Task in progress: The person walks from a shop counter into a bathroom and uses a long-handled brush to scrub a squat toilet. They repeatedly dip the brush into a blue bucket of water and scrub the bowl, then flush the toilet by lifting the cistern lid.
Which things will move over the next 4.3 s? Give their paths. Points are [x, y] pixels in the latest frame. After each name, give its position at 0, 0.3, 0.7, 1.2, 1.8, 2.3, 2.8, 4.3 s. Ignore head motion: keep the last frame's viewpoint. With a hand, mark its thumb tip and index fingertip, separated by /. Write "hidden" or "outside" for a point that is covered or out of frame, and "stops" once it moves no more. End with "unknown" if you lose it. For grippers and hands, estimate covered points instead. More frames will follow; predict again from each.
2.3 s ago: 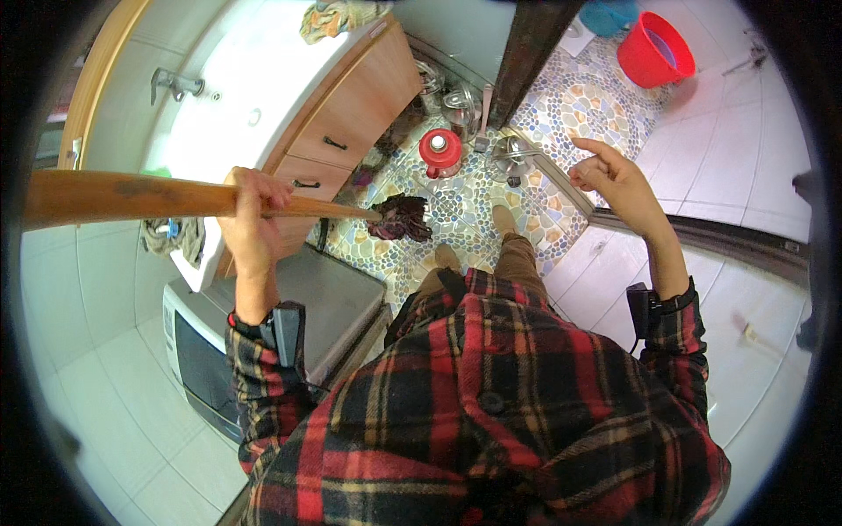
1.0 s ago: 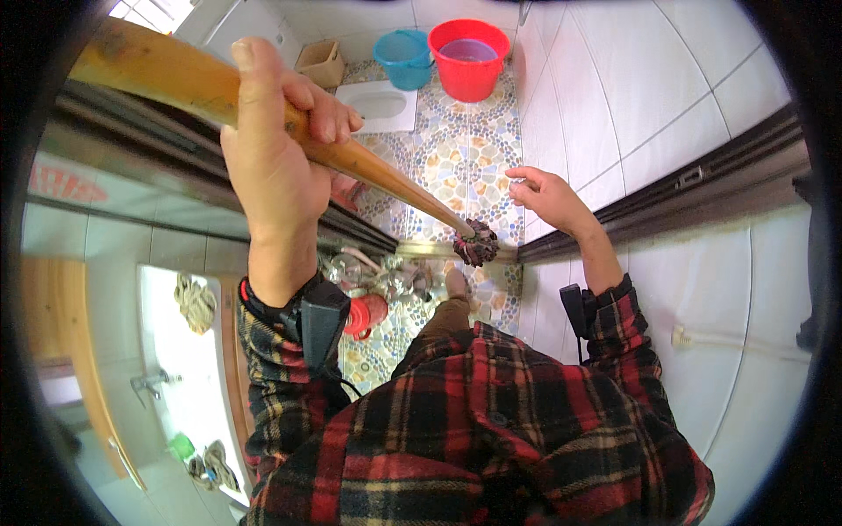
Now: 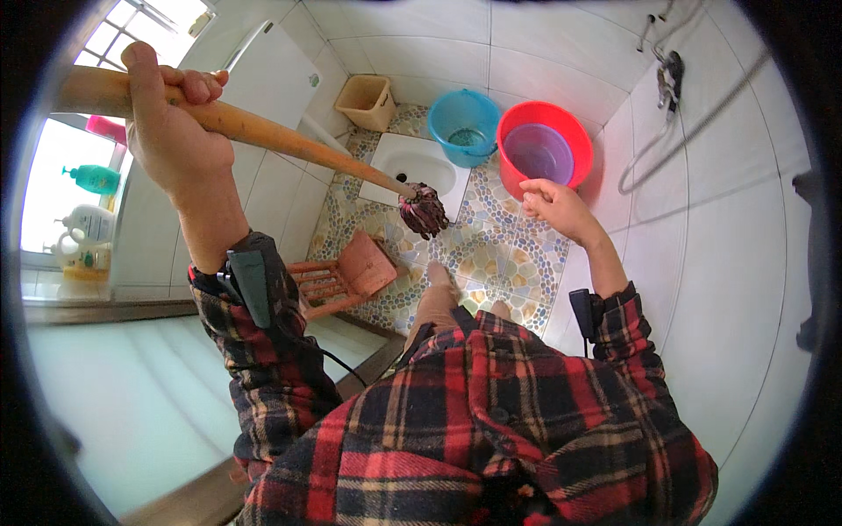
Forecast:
wooden-handled rag mop: [300, 146] [329, 65] [357, 85] [388, 134] [390, 111] [382, 133] [430, 69] [409, 64]
left hand: [142, 59]/[186, 90] [281, 6]/[293, 33] [338, 62]/[344, 76] [376, 120]/[378, 131] [378, 91]/[381, 103] [383, 127]/[380, 130] [437, 94]/[433, 87] [247, 64]/[240, 49]
right hand: [529, 197]/[523, 186] [510, 127]/[504, 124] [502, 119]/[497, 117] [510, 139]/[506, 139] [545, 166]/[544, 166] [527, 144]/[527, 145] [425, 65]/[415, 50] [408, 56]/[407, 52]

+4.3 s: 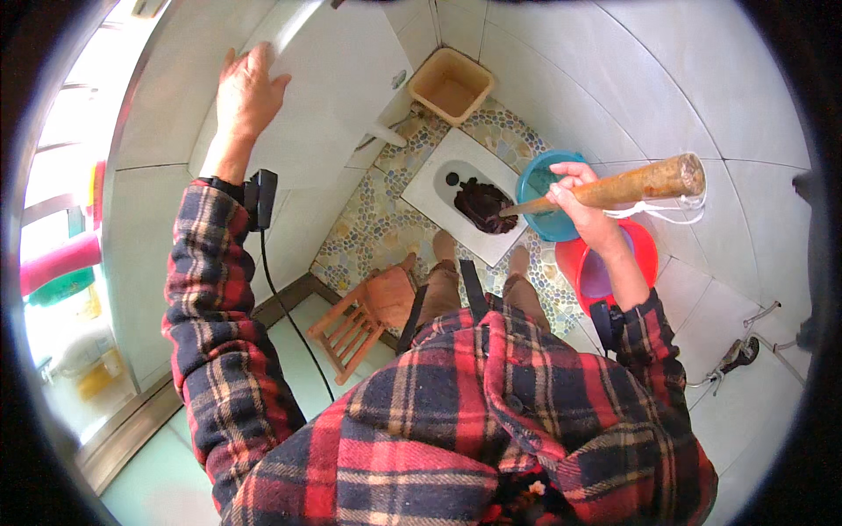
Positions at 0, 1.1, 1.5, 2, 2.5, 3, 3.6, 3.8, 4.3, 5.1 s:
wooden-handled rag mop: [546, 204] [522, 212] [524, 208] [522, 213] [520, 271] [513, 202] [493, 154] [492, 146] [510, 131] [499, 165]
left hand: [281, 74]/[267, 47] [281, 38]/[252, 20] [271, 22]/[242, 4] [339, 144]/[325, 121] [348, 198]/[335, 178] [358, 273]/[348, 260] [340, 279]/[334, 267] [343, 278]/[337, 268] [339, 282]/[334, 273] [334, 282]/[331, 273]
right hand: [551, 191]/[552, 173] [533, 191]/[537, 166] [723, 234]/[704, 111] [537, 207]/[540, 190] [755, 453]/[786, 197] [503, 193]/[508, 187] unknown

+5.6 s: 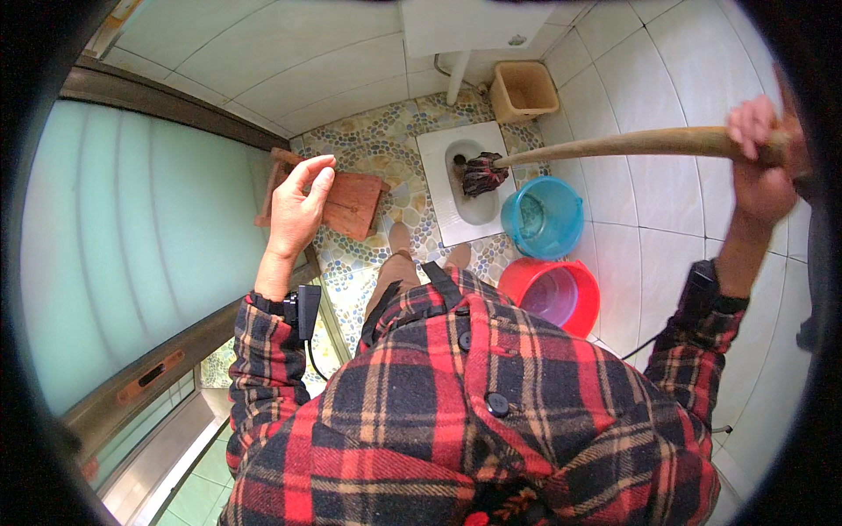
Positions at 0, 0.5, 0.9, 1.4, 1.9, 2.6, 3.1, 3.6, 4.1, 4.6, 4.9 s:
wooden-handled rag mop: [603, 146] [571, 140] [596, 143] [577, 128] [550, 140] [583, 124] [584, 111] [532, 157] [587, 98] [546, 129] [587, 88]
left hand: [330, 174]/[330, 162] [325, 175]/[327, 164] [329, 171]/[332, 158] [327, 169]/[329, 157] [331, 163]/[333, 151] [329, 159]/[332, 147] [324, 157]/[326, 145] [323, 162]/[325, 151] [321, 152]/[324, 141] [323, 149]/[325, 138] [323, 138]/[327, 127]

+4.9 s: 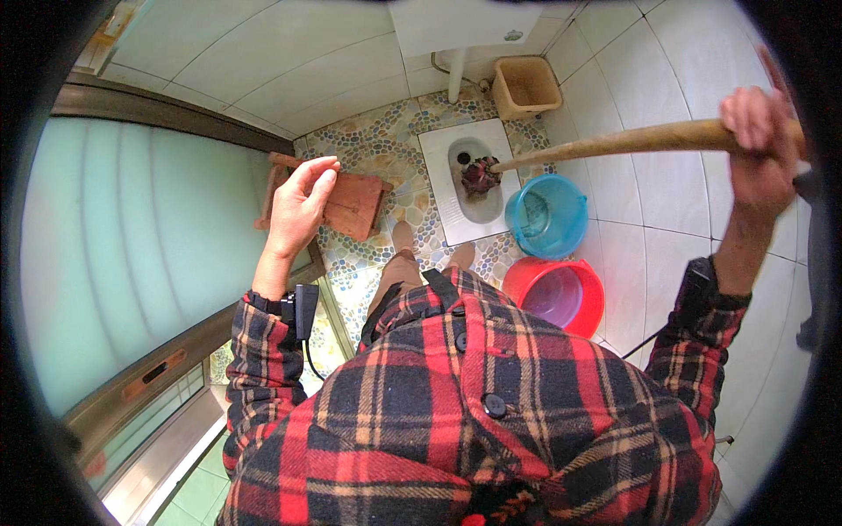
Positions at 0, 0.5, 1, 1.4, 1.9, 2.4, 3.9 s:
wooden-handled rag mop: [599, 146] [543, 198] [537, 263] [515, 301] [521, 298] [524, 292] [511, 326]
left hand: [329, 176]/[333, 163] [334, 162]/[338, 147] [390, 53]/[391, 17] [456, 25]/outside [445, 10]/outside [433, 8]/outside [341, 314]/[326, 286]
right hand: [775, 118]/[762, 95] [545, 191]/[546, 182] [544, 273]/[547, 262] [519, 313]/[527, 302] [521, 306]/[529, 295] [524, 301]/[531, 292] [507, 321]/[512, 316]

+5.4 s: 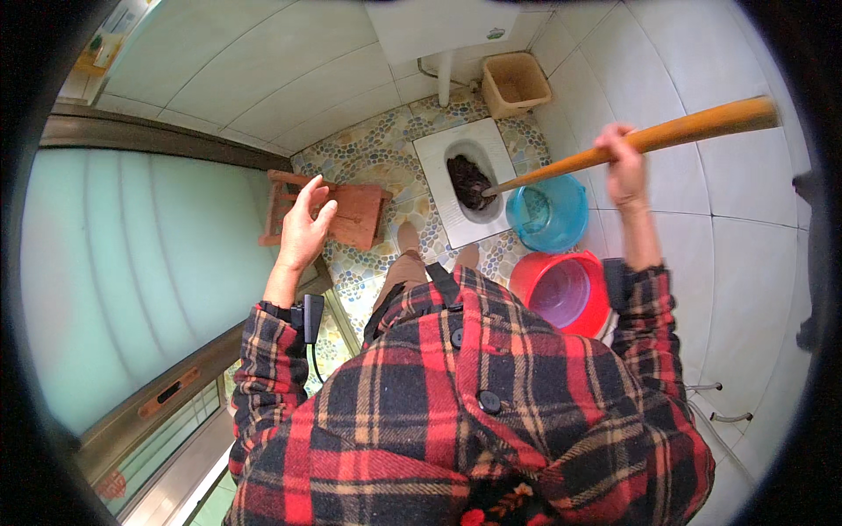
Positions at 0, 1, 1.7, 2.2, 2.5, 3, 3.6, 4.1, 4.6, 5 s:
wooden-handled rag mop: [576, 162] [571, 143] [518, 172] [581, 105] [532, 148] [568, 98] [549, 120] [563, 114] [559, 91] [554, 118]
left hand: [332, 206]/[318, 180] [320, 198]/[308, 174] [321, 197]/[308, 172] [319, 186]/[307, 161] [319, 189]/[308, 165] [315, 184]/[303, 160] [311, 184]/[299, 161] [320, 185]/[309, 159] [318, 185]/[306, 160] [324, 186]/[313, 161]
right hand: [608, 131]/[609, 130] [604, 107]/[606, 118] [518, 156]/[523, 156] [752, 62]/[711, 33] [532, 130]/[536, 136] unknown

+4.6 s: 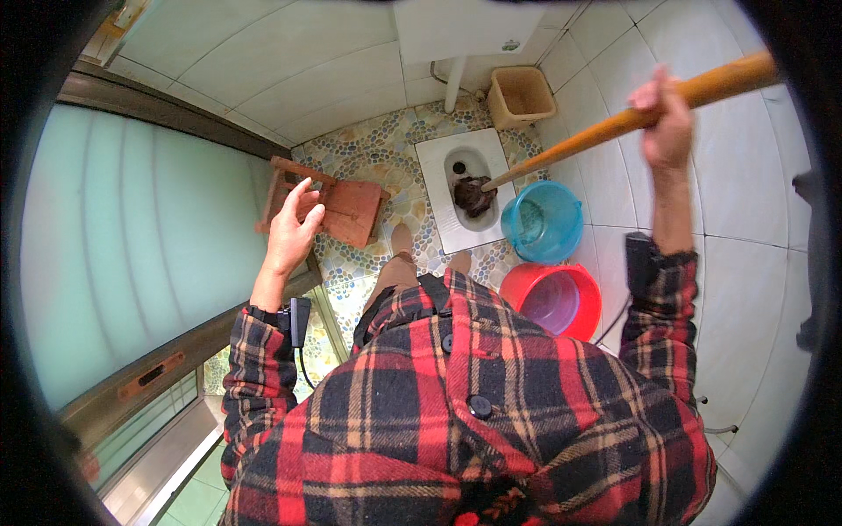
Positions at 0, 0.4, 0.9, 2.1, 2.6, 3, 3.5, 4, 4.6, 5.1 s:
wooden-handled rag mop: [579, 141] [568, 165] [572, 162] [606, 196] [601, 184] [605, 164] [603, 145] [468, 75] [103, 259] [147, 464]
left hand: [320, 208]/[309, 181] [326, 210]/[316, 181] [321, 213]/[311, 187] [329, 209]/[318, 182] [326, 211]/[315, 183] [316, 211]/[305, 184] [313, 214]/[302, 187] [354, 152]/[361, 120] [79, 410]/[57, 395] [168, 505]/[161, 506]
right hand: [660, 71]/[658, 97] [620, 122]/[619, 138] [656, 111]/[650, 134] unknown

